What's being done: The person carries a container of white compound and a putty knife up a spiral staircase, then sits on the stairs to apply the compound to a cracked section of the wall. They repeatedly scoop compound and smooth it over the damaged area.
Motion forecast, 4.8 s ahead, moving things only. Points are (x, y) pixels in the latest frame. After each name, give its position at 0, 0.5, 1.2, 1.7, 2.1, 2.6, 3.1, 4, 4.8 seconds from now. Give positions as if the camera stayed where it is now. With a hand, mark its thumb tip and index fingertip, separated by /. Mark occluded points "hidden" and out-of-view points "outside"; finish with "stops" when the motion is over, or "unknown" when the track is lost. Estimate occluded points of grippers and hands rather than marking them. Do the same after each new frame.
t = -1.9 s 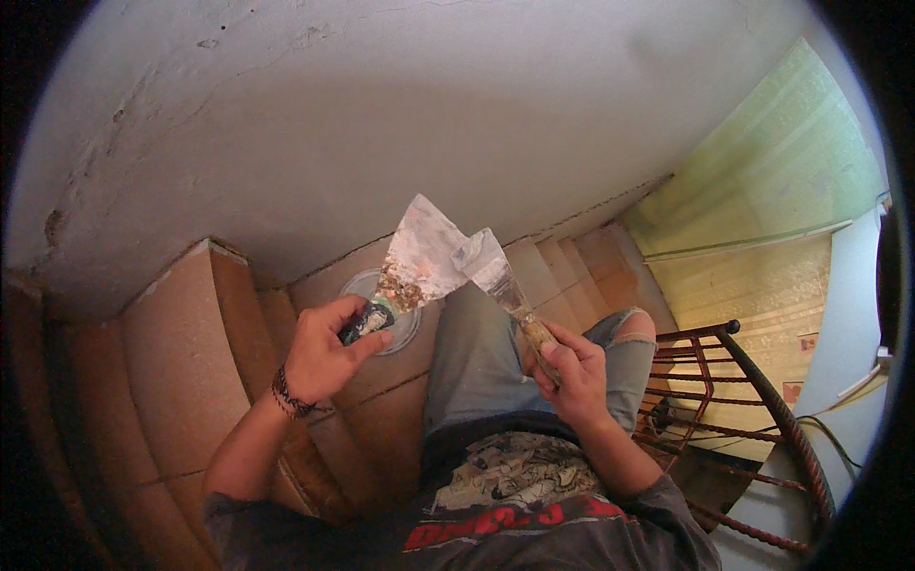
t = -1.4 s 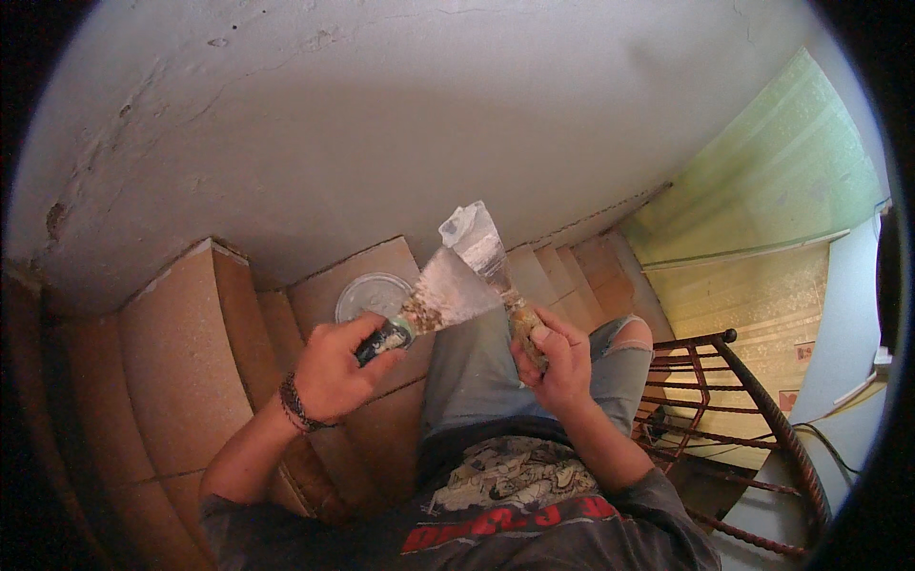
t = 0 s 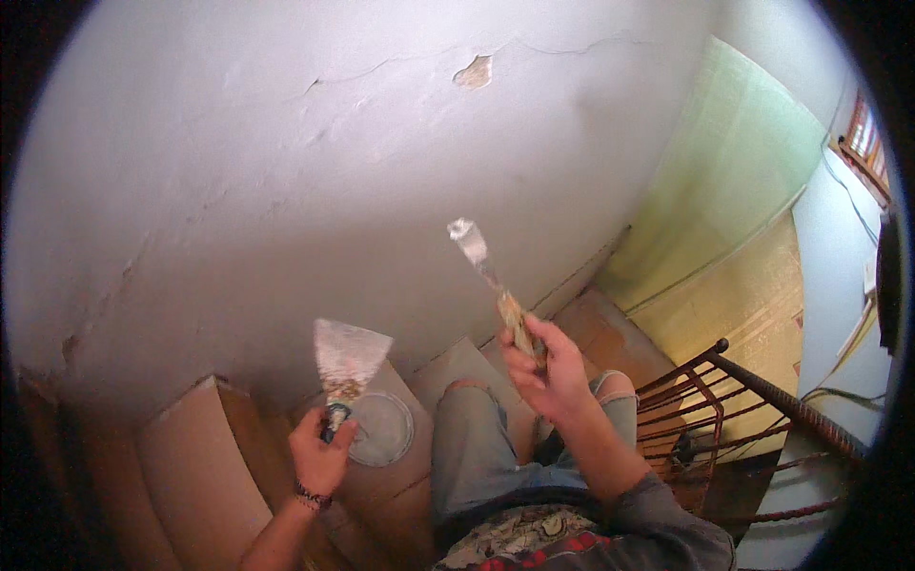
wide putty knife with green and black handle: (345, 381) (310, 378) (307, 380) (307, 378) (308, 374) (309, 374) (299, 386) (297, 394) (294, 399)
narrow putty knife with wooden handle: (497, 290) (486, 144) (445, 123) (497, 129) (456, 111) (495, 155) (481, 148) (513, 153) (527, 107)
left hand: (352, 423)/(336, 418) (329, 412)/(318, 413) (328, 416)/(313, 412) (327, 413)/(316, 413) (328, 408)/(317, 410) (327, 408)/(317, 407) (319, 418)/(305, 414) (312, 413)/(303, 423) (310, 419)/(292, 414)
right hand: (531, 318)/(503, 317) (473, 181)/(488, 162) (396, 164)/(445, 132) (479, 154)/(503, 138) (426, 131)/(447, 129) (503, 186)/(503, 165) (464, 187)/(488, 156) (521, 186)/(530, 156) (543, 126)/(537, 103)

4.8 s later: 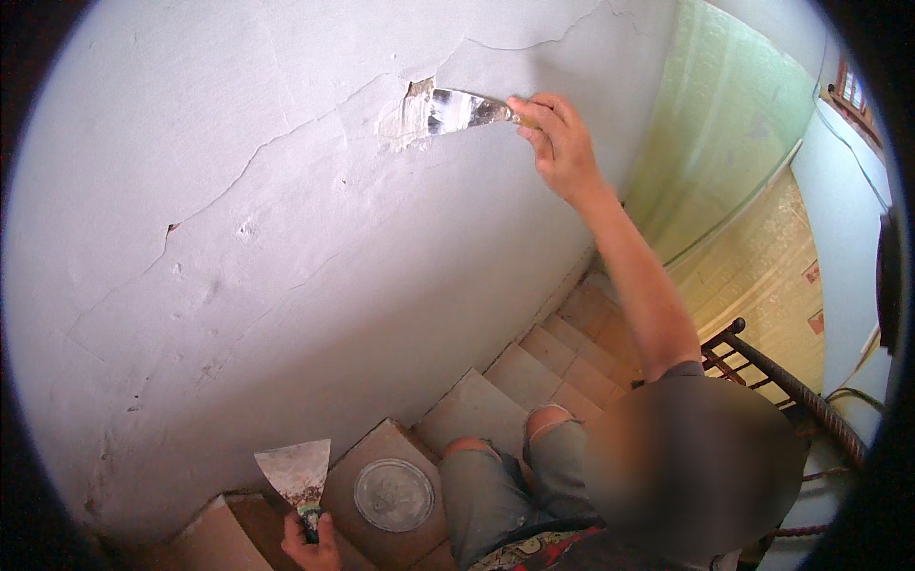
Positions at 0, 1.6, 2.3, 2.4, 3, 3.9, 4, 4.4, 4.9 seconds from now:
wide putty knife with green and black handle: (303, 490) (320, 485) (318, 480) (318, 482) (317, 484) (320, 472) (320, 471) (321, 472) (316, 478)
narrow putty knife with wooden handle: (500, 111) (400, 188) (427, 191) (416, 188) (420, 234) (386, 170) (384, 172) (432, 195) (444, 193)
left hand: (323, 508)/(305, 502) (336, 517)/(320, 515) (335, 512)/(320, 508) (333, 511)/(318, 506) (333, 512)/(311, 500) (338, 508)/(324, 505) stops
right hand: (524, 131)/(512, 104) (405, 203)/(422, 222) (421, 240)/(447, 199) (406, 238)/(432, 199) (421, 276)/(440, 231) (392, 191)/(422, 243) (392, 194)/(420, 247) (455, 215)/(453, 213) (444, 245)/(462, 208)

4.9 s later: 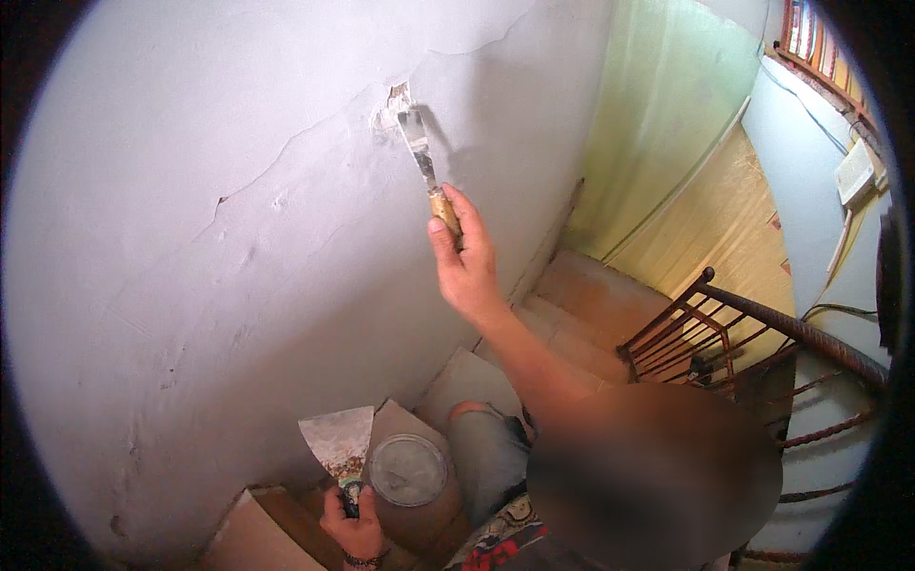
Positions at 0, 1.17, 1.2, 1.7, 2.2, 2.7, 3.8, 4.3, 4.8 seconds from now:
narrow putty knife with wooden handle: (430, 181) (489, 141) (487, 139) (420, 91) (387, 44) (421, 52) (390, 62) (403, 15) (365, 54)
right hand: (435, 223)/(445, 192) (536, 132)/(506, 132) (533, 128)/(503, 128) (433, 29)/(426, 67) outside/(380, 9) outside/(416, 13) outside/(382, 28) outside outside/(355, 18)

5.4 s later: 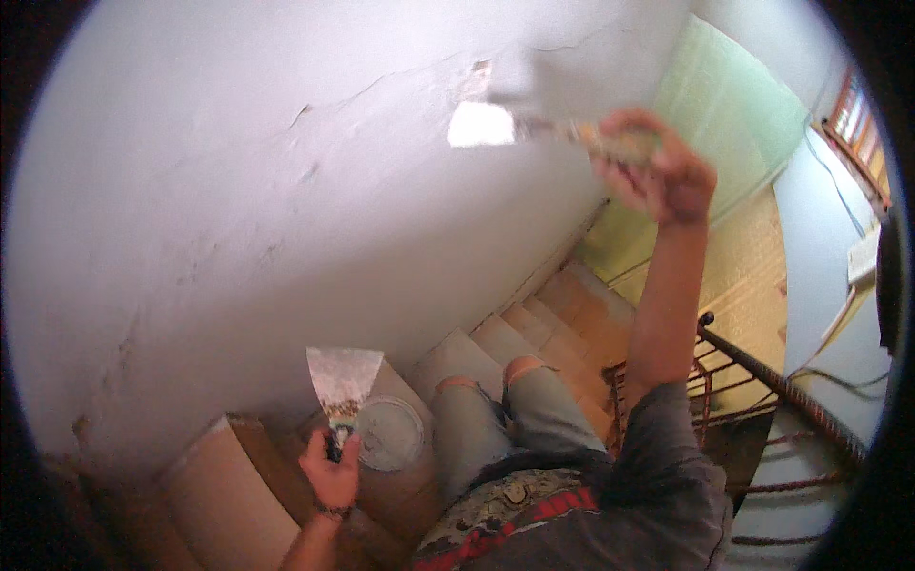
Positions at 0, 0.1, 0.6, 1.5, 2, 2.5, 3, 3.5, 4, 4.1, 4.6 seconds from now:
wide putty knife with green and black handle: (342, 403) (343, 400) (365, 397) (410, 445) (378, 410) (328, 377) (337, 375) (340, 375) stops
narrow putty knife with wooden handle: (555, 131) (554, 199) (524, 283) (525, 377) (495, 393) (404, 416) stops
left hand: (353, 436)/(337, 435) (356, 434)/(341, 434) (370, 439)/(351, 442) (384, 480)/(378, 471) (367, 454)/(363, 442) (322, 422)/(310, 413) (328, 416)/(312, 410) (330, 415)/(314, 408) (333, 415)/(320, 408) stops
right hand: (661, 155)/(594, 113) (653, 234)/(587, 184) (556, 327)/(524, 289) (559, 376)/(538, 358) (520, 404)/(505, 381) (428, 417)/(415, 411) (418, 423)/(411, 417) (419, 422)/(409, 416) (424, 423)/(416, 415) stops

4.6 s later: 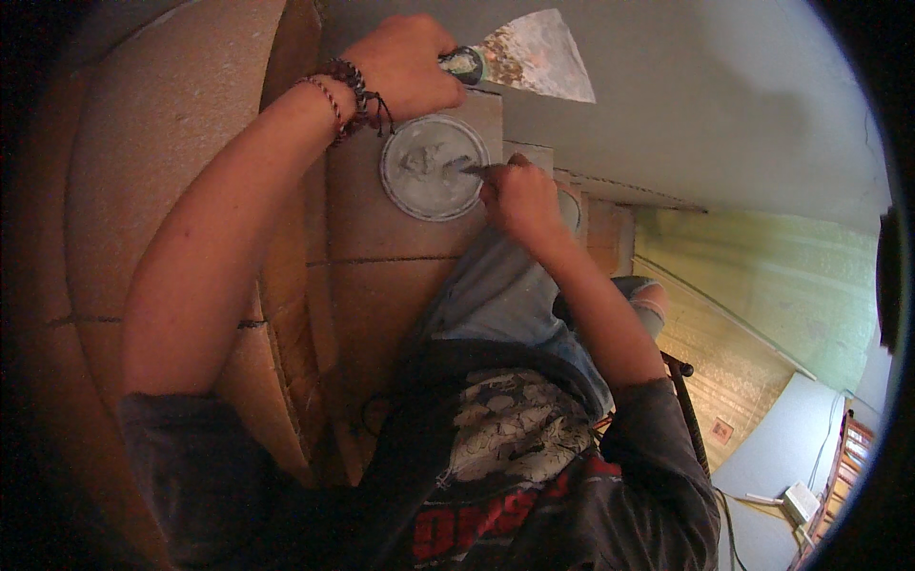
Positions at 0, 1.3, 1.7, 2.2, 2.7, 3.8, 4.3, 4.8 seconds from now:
wide putty knife with green and black handle: (509, 60) (512, 63) (504, 65) (515, 75) (531, 68) (527, 111) (572, 216) (585, 239)
narrow putty knife with wooden handle: (479, 170) (458, 174) (515, 172) (498, 197) (508, 184) (653, 204) (697, 252) (689, 269)
left hand: (451, 87)/(431, 70) (444, 88)/(431, 66) (441, 88)/(428, 67) (450, 105)/(430, 88) (464, 98)/(447, 77) (446, 140)/(424, 123) (481, 233)/(477, 212) (505, 256)/(496, 235)
right hand: (489, 187)/(491, 182) (470, 189)/(479, 187) (535, 169)/(532, 176) (515, 195)/(511, 207) (524, 178)/(522, 192) (682, 211)/(646, 194) (705, 276)/(704, 247) (683, 293)/(710, 272)

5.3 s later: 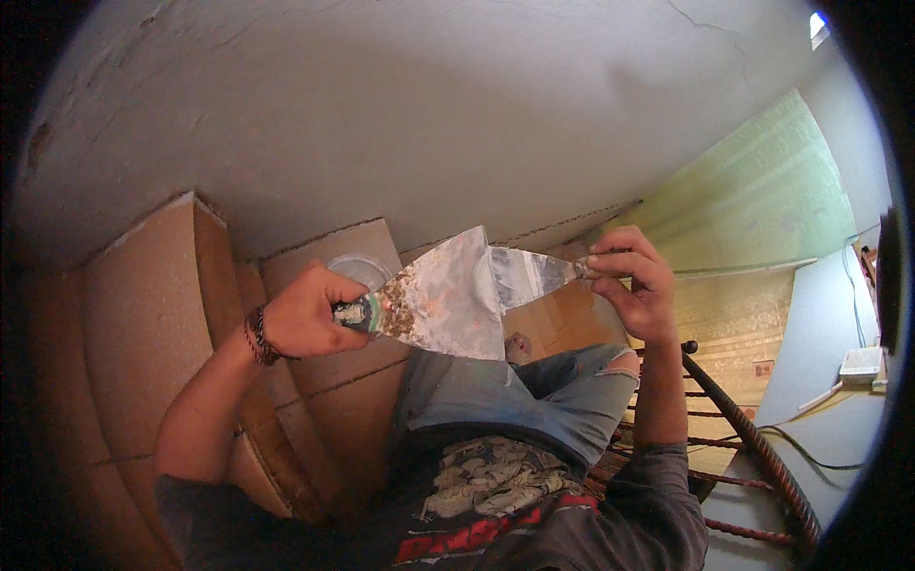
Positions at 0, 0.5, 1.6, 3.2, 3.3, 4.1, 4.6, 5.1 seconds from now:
wide putty knife with green and black handle: (419, 303) (409, 296) (399, 237) (411, 263) (410, 264) (391, 229) (410, 256) (410, 264)
narrow putty knife with wooden handle: (569, 270) (544, 292) (554, 311) (542, 335) (541, 335) (544, 323) (513, 300) (527, 279)
left hand: (366, 333)/(366, 322) (359, 331)/(356, 321) (364, 292)/(345, 286) (346, 285)/(352, 261) (343, 286)/(351, 259) (374, 289)/(357, 265) (399, 324)/(381, 306) (394, 322)/(370, 311)
right hand: (591, 286)/(591, 262) (563, 311)/(570, 286) (588, 339)/(572, 322) (585, 369)/(550, 360) (586, 369)/(550, 362) (576, 358)/(545, 337) (527, 342)/(522, 312) (556, 320)/(536, 291)

